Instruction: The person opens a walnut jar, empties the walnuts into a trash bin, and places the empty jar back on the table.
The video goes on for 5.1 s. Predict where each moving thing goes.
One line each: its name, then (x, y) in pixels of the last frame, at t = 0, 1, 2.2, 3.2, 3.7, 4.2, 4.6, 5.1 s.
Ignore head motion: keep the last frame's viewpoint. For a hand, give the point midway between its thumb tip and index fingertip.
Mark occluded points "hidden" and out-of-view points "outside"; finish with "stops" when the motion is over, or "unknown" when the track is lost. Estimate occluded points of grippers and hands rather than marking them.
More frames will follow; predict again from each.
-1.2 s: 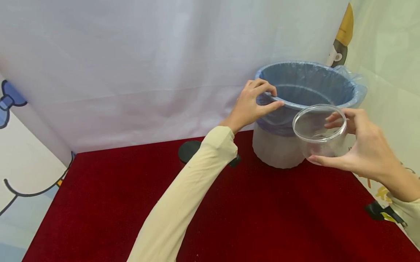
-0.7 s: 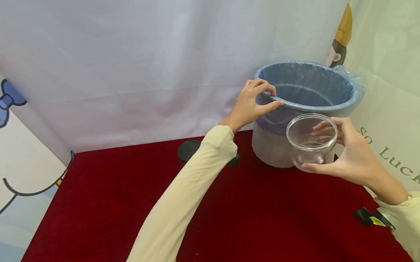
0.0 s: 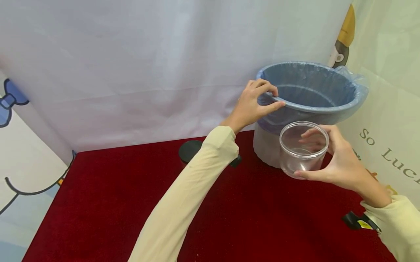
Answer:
empty clear plastic jar: (303, 149) (285, 160) (271, 172) (259, 183) (252, 190) (244, 193) (240, 196) (236, 201)
right hand: (296, 153) (278, 162) (265, 172) (254, 182) (247, 187) (240, 192) (236, 195) (232, 199)

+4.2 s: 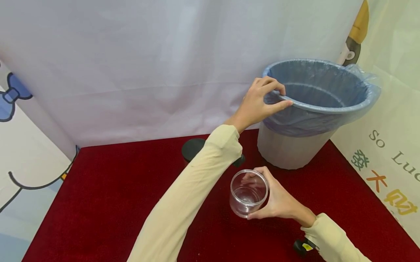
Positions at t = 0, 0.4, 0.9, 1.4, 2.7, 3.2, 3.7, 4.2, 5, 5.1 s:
empty clear plastic jar: (248, 194) (243, 196) (240, 201) (235, 207) stops
left hand: (281, 103) (281, 103) (281, 103) (280, 103) (249, 93) (237, 96) (225, 103) (211, 112) (197, 122) (196, 124)
right hand: (244, 192) (239, 194) (236, 198) (232, 204) (244, 179) (238, 170) (231, 163) (226, 157) (212, 155) (211, 156)

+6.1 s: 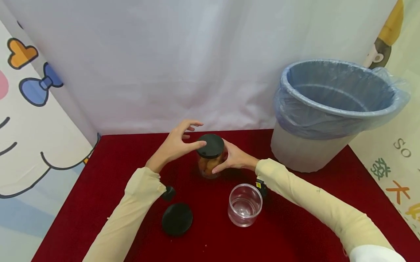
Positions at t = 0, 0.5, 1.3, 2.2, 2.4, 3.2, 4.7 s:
walnut jar with black lid: (211, 156) (211, 156) (215, 153) (220, 151) stops
left hand: (202, 134) (199, 138) (203, 143) (209, 148) (211, 148) (207, 142) (209, 149)
right hand: (208, 154) (208, 154) (213, 152) (218, 152) (219, 152) (218, 149) (219, 154)

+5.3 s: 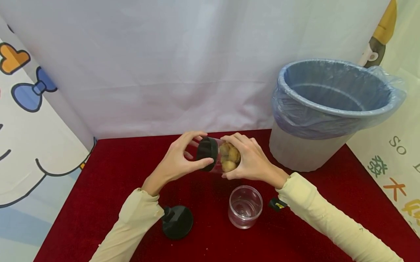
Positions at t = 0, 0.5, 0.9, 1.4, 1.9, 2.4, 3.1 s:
left hand: (206, 147) (208, 158) (209, 158) (210, 153) (209, 153) (209, 160) (209, 156)

